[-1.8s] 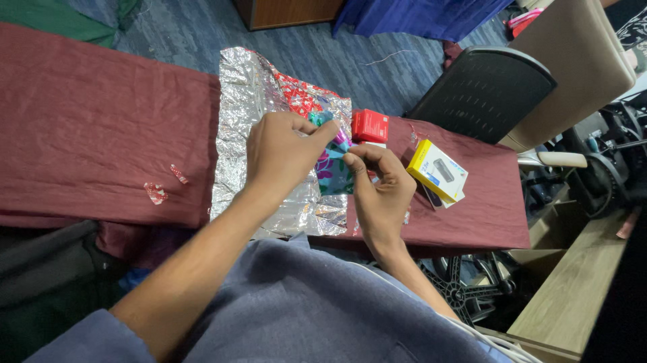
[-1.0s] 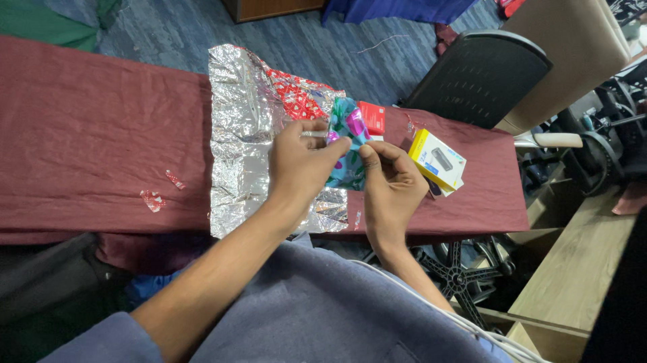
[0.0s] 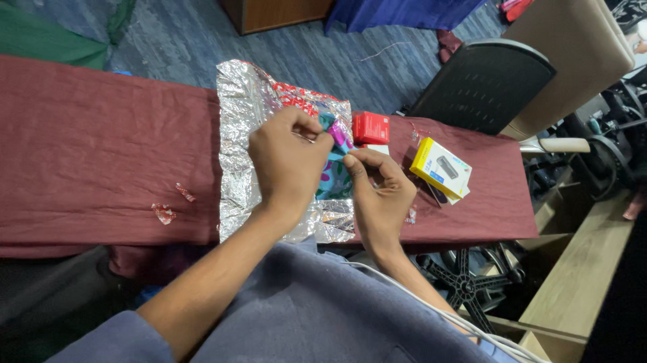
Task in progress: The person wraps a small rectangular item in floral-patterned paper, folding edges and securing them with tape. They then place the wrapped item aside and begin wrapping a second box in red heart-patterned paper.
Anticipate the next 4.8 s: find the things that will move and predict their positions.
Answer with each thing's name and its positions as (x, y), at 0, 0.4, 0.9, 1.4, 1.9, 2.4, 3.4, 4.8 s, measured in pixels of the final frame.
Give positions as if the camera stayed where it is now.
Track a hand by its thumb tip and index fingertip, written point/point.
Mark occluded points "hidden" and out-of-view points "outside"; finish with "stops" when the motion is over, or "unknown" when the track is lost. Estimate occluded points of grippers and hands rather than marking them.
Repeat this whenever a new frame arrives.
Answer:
small item wrapped in teal and magenta floral paper: (335, 156) (353, 144) (345, 153) (341, 161) (338, 161) (344, 155) stops
left hand: (328, 131)/(316, 128) (326, 113)/(326, 107) (343, 136)/(341, 135) (348, 145)/(348, 130) (334, 133)/(336, 126) (340, 129)/(332, 106) (347, 125)/(326, 115) (347, 115)/(345, 118)
right hand: (348, 159)/(352, 152) (377, 141)/(378, 137) (368, 142)/(368, 138) (361, 144)/(356, 141) (359, 147)/(354, 143) (368, 143)/(364, 137) (369, 142)/(365, 130) (362, 143)/(374, 119)

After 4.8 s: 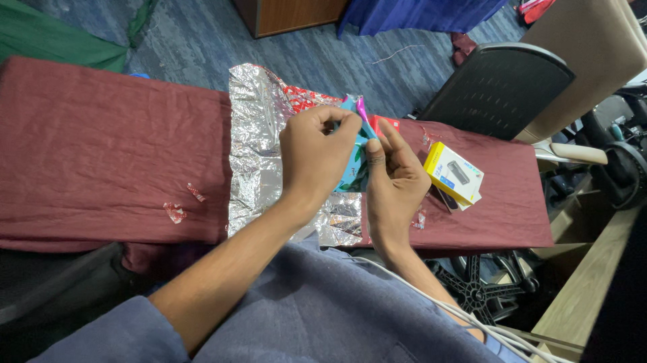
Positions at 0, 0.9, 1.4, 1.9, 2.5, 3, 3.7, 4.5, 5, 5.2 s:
small item wrapped in teal and magenta floral paper: (354, 151) (353, 152) (349, 155) (347, 157) (350, 159) (342, 174) (344, 181) (363, 157) (349, 148) (348, 151)
left hand: (357, 115)/(355, 118) (350, 118)/(353, 124) (347, 120)/(346, 123) (349, 120)/(343, 97) (359, 137)/(356, 117) (342, 153)/(352, 134) (337, 160)/(357, 144) (360, 146)/(374, 124) (347, 145)/(357, 122) (343, 153)/(352, 106)
right hand: (371, 143)/(383, 120) (368, 144)/(380, 123) (368, 143)/(370, 125) (364, 145)/(362, 131) (368, 142)/(386, 129) (356, 152)/(350, 142) (350, 166)/(345, 152) (383, 143)/(378, 127) (380, 130)/(370, 152) (374, 134)/(365, 144)

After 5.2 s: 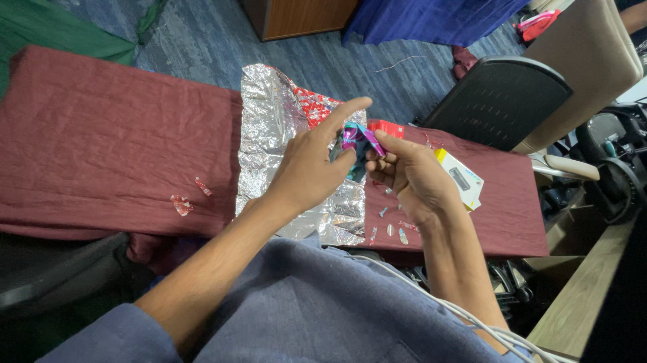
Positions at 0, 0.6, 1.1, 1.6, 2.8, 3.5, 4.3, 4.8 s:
small item wrapped in teal and magenta floral paper: (356, 149) (347, 155) (347, 151) (345, 149) (339, 149) (345, 148) (345, 152) (346, 158)
left hand: (352, 150)/(362, 104) (344, 151)/(350, 123) (343, 146)/(349, 120) (335, 146)/(333, 122) (350, 136)/(334, 130) (353, 140)/(336, 129) (349, 142)/(334, 133) (350, 145)/(334, 136)
right hand: (382, 133)/(372, 143) (383, 138)/(378, 150) (375, 137)/(363, 143) (351, 139)/(355, 157) (347, 149)/(343, 164) (349, 152)/(346, 165) (351, 156)/(351, 164) (351, 161)/(354, 171)

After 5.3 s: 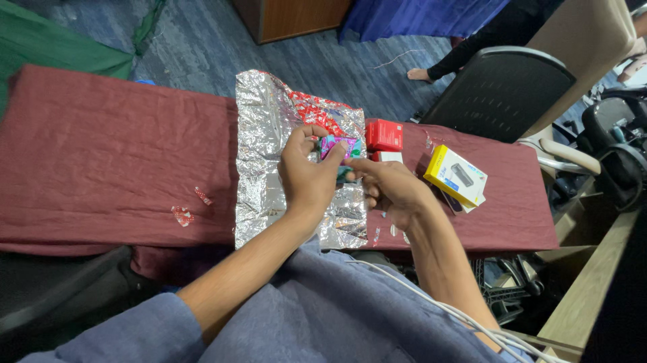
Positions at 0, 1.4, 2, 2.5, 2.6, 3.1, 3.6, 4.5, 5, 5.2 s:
small item wrapped in teal and magenta floral paper: (341, 155) (346, 166) (346, 170) (347, 167) (349, 166) (350, 161) (345, 176) (339, 171) stops
left hand: (345, 143)/(327, 136) (347, 160)/(330, 139) (347, 168)/(332, 144) (354, 164)/(323, 140) (354, 161)/(329, 149) (349, 159)/(347, 156) (344, 177)/(337, 162) (340, 173)/(320, 158) (343, 171)/(324, 156) (343, 170)/(325, 156)
right hand: (350, 162)/(352, 179) (352, 164)/(349, 149) (353, 171)/(349, 154) (354, 169)/(353, 149) (356, 168)/(357, 144) (354, 164)/(361, 141) (361, 175)/(358, 164) (384, 192)/(389, 190) (395, 183)/(392, 184) (402, 177)/(401, 177)

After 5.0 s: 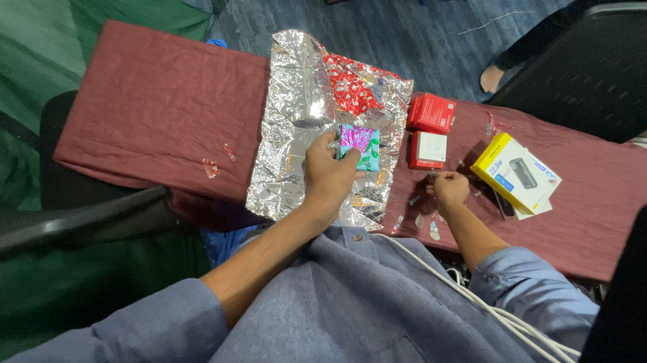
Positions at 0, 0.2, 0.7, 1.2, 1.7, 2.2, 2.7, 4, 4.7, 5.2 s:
small item wrapped in teal and magenta floral paper: (359, 147) (358, 148) (357, 147) (360, 135) (349, 132) (340, 130) (335, 132) (330, 139) (327, 141) (331, 125)
small piece of clear tape: (433, 175) (438, 173) (472, 140) (440, 110) (374, 129) (355, 127) (348, 129) hidden hidden hidden
left hand: (358, 151)/(343, 132) (357, 149)/(344, 132) (356, 150)/(344, 132) (359, 141)/(348, 120) (349, 135)/(334, 115) (340, 138)/(324, 116) (335, 142)/(320, 122) (330, 144)/(319, 130) (328, 144)/(315, 126) (328, 129)/(320, 111)
right hand: (440, 174)/(436, 175) (449, 168)/(447, 167) (472, 141)/(467, 144) (443, 117)/(436, 116) (369, 146)/(375, 131) (352, 155)/(352, 131) (344, 158)/(344, 134) (358, 133)/(343, 138) (346, 134)/(341, 137) (354, 118)/(348, 120)

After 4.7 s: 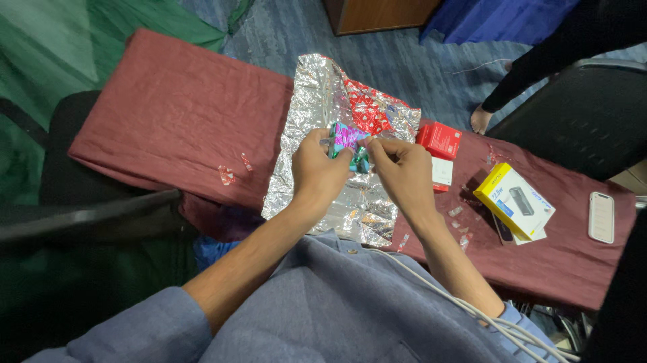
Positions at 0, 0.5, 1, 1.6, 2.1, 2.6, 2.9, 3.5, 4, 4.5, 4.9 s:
small item wrapped in teal and magenta floral paper: (351, 146) (356, 132) (353, 132) (346, 134) (343, 131) (340, 136) (336, 141) (344, 149) (352, 164) (362, 167) (374, 159)
left hand: (351, 149)/(339, 133) (354, 135)/(345, 120) (352, 135)/(343, 116) (343, 138)/(337, 126) (338, 133)/(336, 125) (342, 138)/(329, 129) (337, 142)/(324, 131) (346, 155)/(335, 136) (353, 172)/(346, 150) (365, 170)/(354, 153) (376, 165)/(365, 147)
right hand: (370, 141)/(364, 144) (378, 127)/(371, 129) (369, 121)/(377, 135) (350, 131)/(356, 136) (344, 140)/(354, 132) (338, 151)/(349, 134) (333, 160)/(345, 138) (351, 147)/(365, 133) (361, 147)/(363, 148) (369, 157)/(371, 151) (381, 150)/(380, 143)

